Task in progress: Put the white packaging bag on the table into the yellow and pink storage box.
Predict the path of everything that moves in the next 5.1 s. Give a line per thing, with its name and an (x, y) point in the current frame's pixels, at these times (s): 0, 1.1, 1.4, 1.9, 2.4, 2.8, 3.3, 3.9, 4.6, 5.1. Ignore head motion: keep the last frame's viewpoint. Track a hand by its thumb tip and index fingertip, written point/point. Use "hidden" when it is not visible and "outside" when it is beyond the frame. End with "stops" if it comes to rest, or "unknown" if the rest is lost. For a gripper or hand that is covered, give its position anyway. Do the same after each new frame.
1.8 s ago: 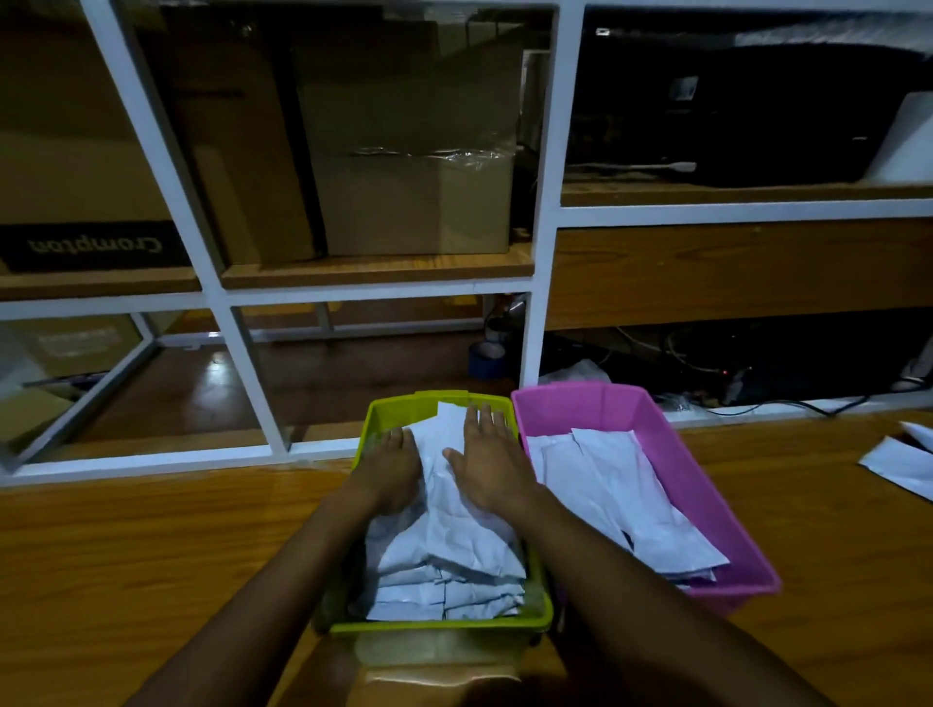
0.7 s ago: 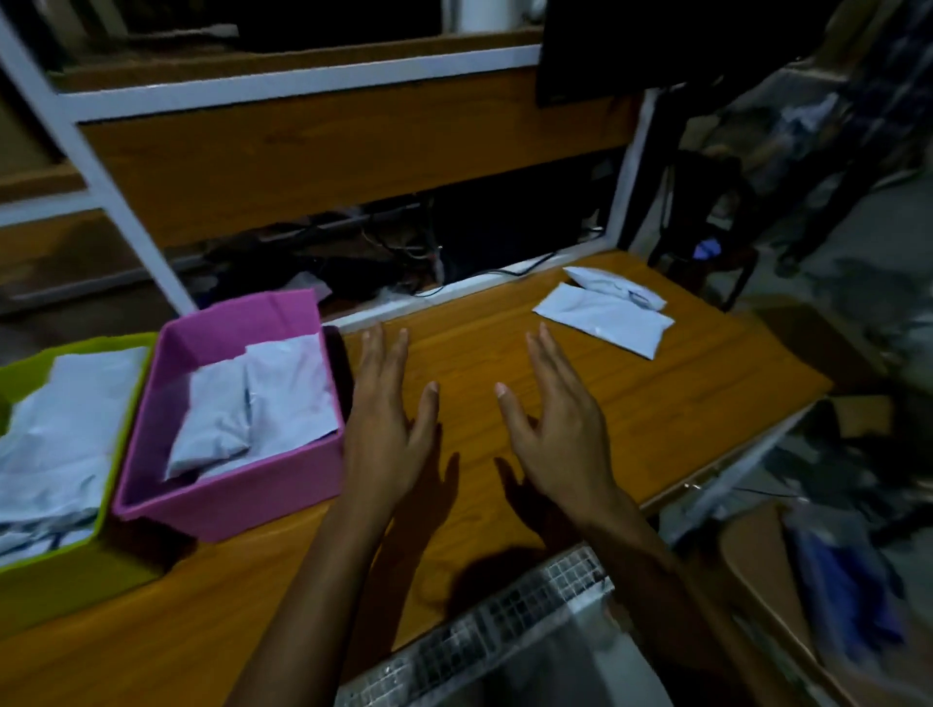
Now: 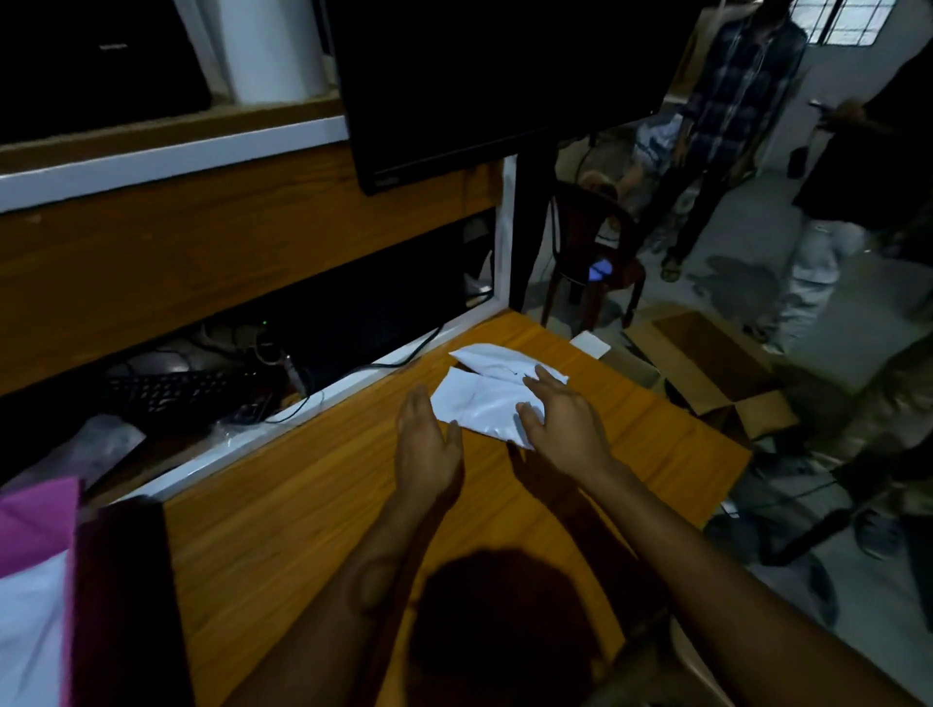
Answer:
large white packaging bag: (484, 405) (477, 412) (472, 421) (461, 466) (384, 514) (77, 684) outside (14, 654) hidden hidden
small white packaging bag: (507, 363) (500, 372) (515, 381) (530, 416) (511, 488) (282, 635) outside (91, 619) hidden hidden
pink storage box: (36, 598) (36, 598) (36, 598) (36, 598) (36, 598) (36, 598) (36, 598) (36, 598) (51, 668) outside
left hand: (454, 419)/(422, 383) (500, 383)/(468, 382) (515, 399)/(468, 390) (512, 460)/(455, 430) (455, 558)/(383, 477) outside outside outside outside outside
right hand: (521, 403)/(527, 376) (501, 378)/(497, 352) (509, 386)/(510, 359) (518, 418)/(533, 391) (497, 502)/(523, 451) outside/(278, 655) outside outside/(24, 616) outside/(13, 622) outside

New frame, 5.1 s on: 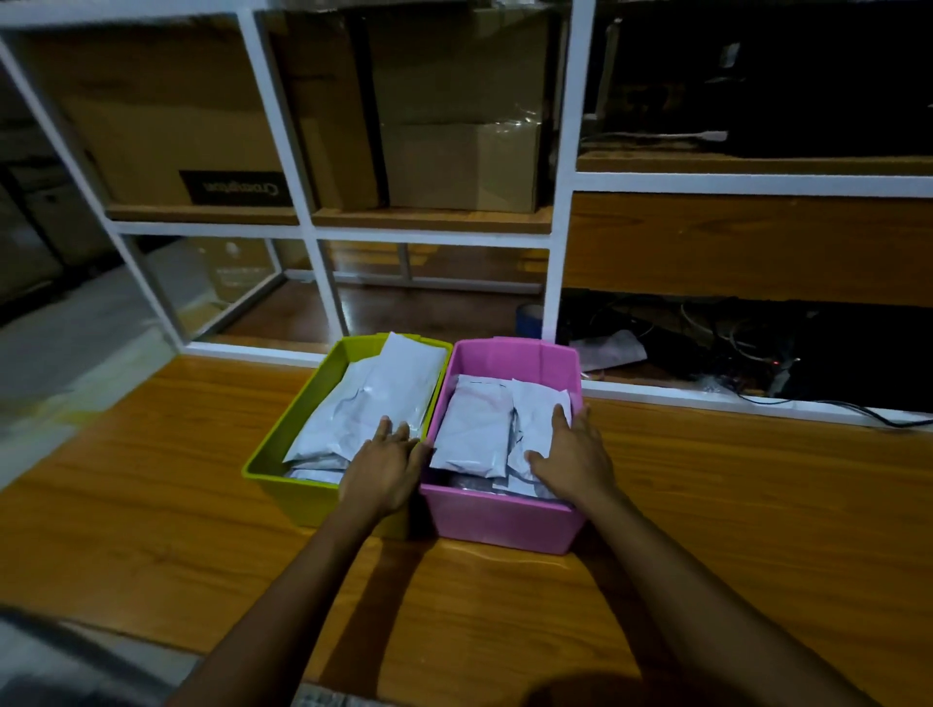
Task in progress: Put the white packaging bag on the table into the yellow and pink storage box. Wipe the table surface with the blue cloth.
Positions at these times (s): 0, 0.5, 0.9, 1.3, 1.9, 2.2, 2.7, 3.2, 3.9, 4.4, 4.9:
yellow storage box: (350, 430) (211, 419) (126, 402) (95, 385) (76, 377) (68, 375) outside outside hidden hidden hidden
pink storage box: (504, 442) (359, 426) (274, 413) (244, 400) (240, 396) (233, 392) (216, 393) (216, 393) hidden hidden hidden
left hand: (428, 439)/(430, 445) (256, 419)/(260, 436) (155, 407)/(170, 417) (124, 388)/(140, 395) (124, 381)/(127, 399) (132, 383)/(116, 401) (256, 389)/(255, 352) (648, 495)/(638, 417) outside outside outside
right hand: (523, 448)/(561, 399) (342, 416)/(385, 376) (243, 399)/(286, 366) (213, 387)/(253, 356) (219, 385)/(252, 361) (219, 388)/(248, 359) (303, 413)/(326, 357) (666, 489)/(719, 414) outside unknown

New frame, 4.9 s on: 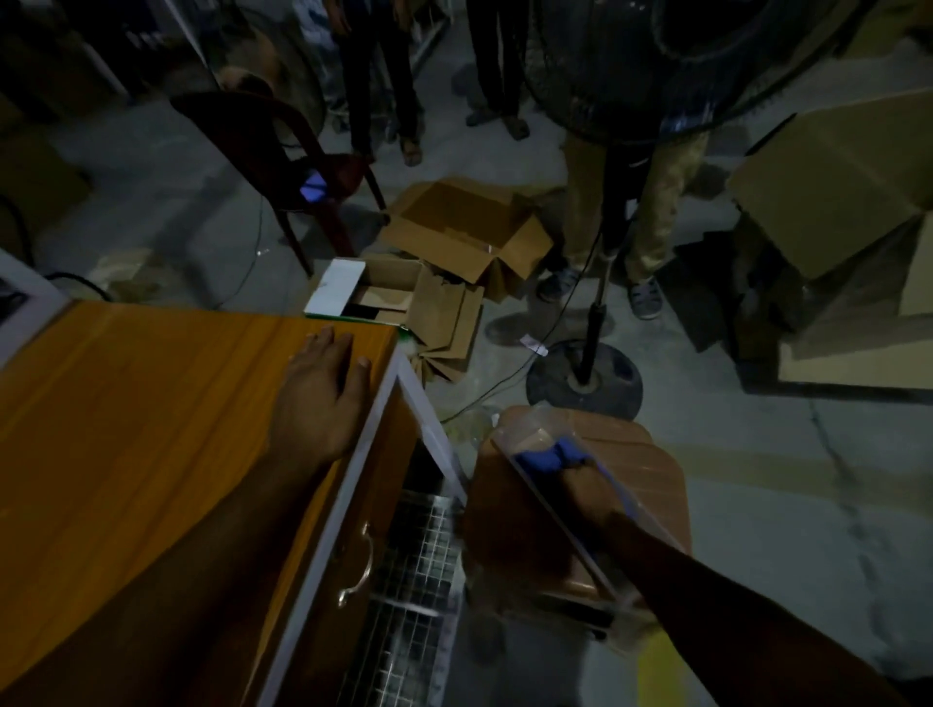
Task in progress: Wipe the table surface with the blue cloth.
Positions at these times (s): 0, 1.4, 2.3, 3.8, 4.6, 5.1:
blue cloth: (551, 459) (230, 381) (74, 327) outside outside outside
left hand: (362, 356)/(345, 331) (74, 428)/(53, 406) outside outside outside outside
right hand: (555, 476)/(552, 465) (160, 419)/(189, 365) (23, 344)/(38, 303) outside outside outside/(42, 567)

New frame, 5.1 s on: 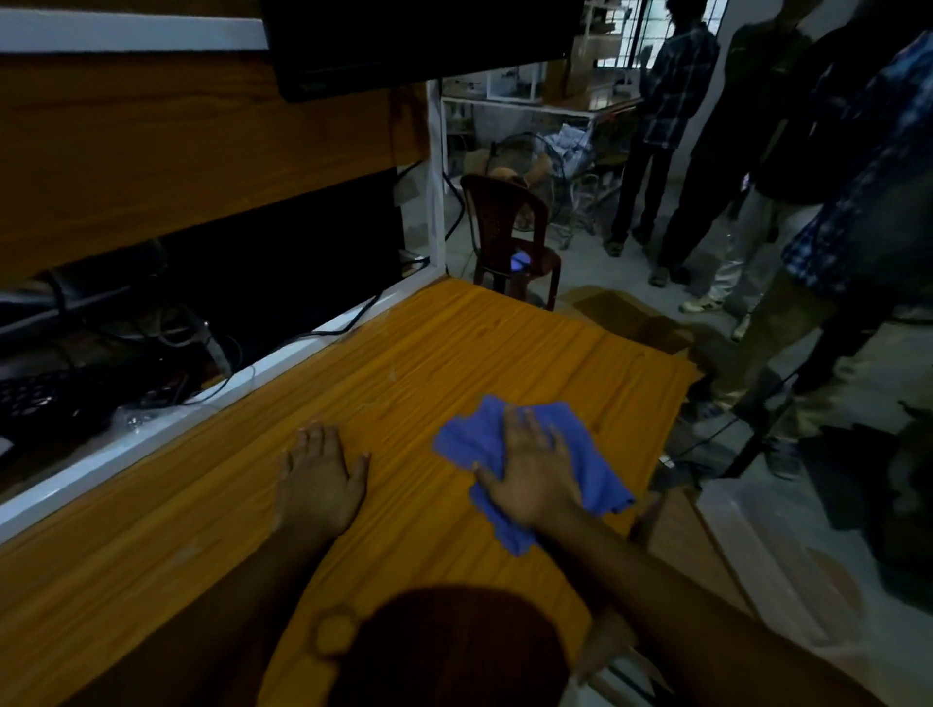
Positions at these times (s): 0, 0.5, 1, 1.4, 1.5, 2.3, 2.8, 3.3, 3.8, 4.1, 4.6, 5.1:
blue cloth: (531, 469) (500, 612) (411, 667) (337, 524) (333, 492) (336, 420) (242, 519) outside outside outside (63, 697) outside
left hand: (365, 449)/(330, 422) (324, 554)/(268, 522) (276, 637)/(254, 556) (203, 549)/(201, 486) (184, 516)/(180, 471) (147, 514)/(141, 477) outside/(23, 630) outside outside outside outside outside
right hand: (474, 459)/(510, 409) (429, 650)/(431, 562) outside/(345, 603) (264, 547)/(295, 467) (273, 512)/(288, 447) (281, 418)/(310, 383) (156, 544)/(188, 480) outside outside outside outside outside

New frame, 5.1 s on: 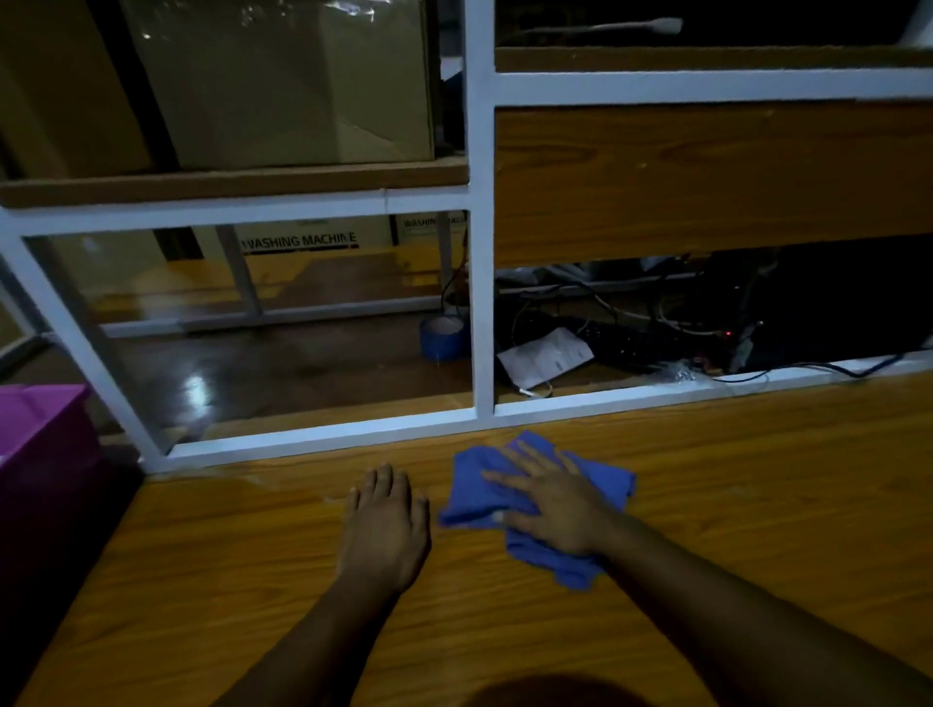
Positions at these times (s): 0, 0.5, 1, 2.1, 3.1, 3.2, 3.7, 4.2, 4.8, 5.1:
blue cloth: (536, 503) (548, 490) outside (474, 634) (179, 542) (185, 529) outside outside outside outside
left hand: (425, 487)/(401, 459) (403, 570)/(370, 521) outside/(295, 701) outside outside outside outside outside unknown
right hand: (495, 509)/(487, 462) (492, 476)/(508, 442) outside/(427, 671) (391, 665)/(415, 572) (78, 583)/(89, 539) (87, 560)/(104, 520) outside outside outside unknown

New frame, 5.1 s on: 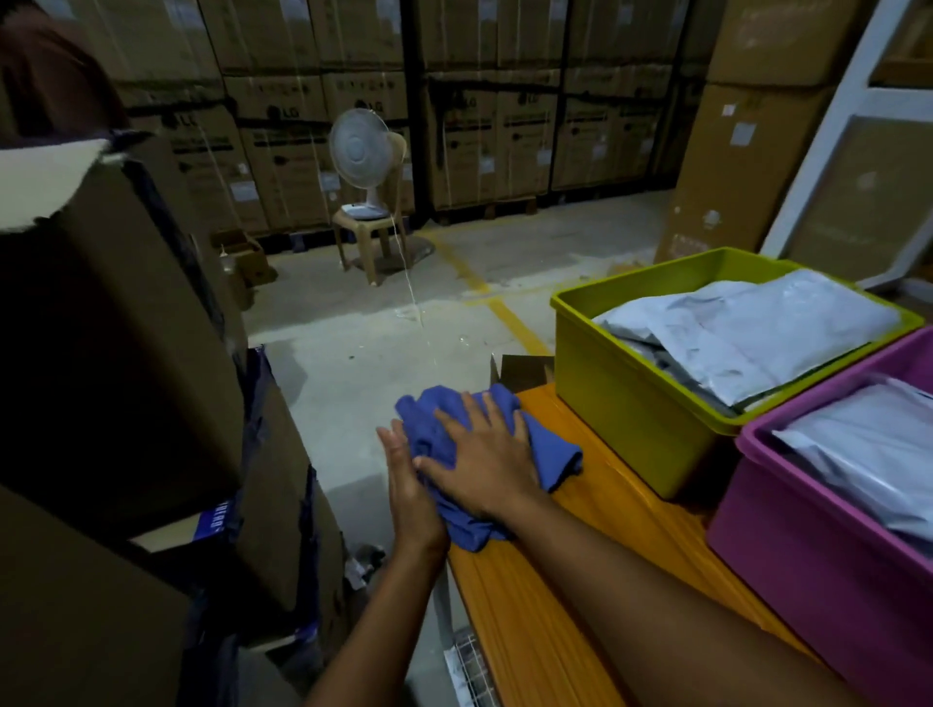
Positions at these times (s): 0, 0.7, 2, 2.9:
blue cloth: (481, 459) (610, 608) hidden hidden
left hand: (408, 423)/(409, 415) (465, 493)/(438, 469) unknown
right hand: (415, 455)/(438, 399) (519, 638)/(549, 507) unknown

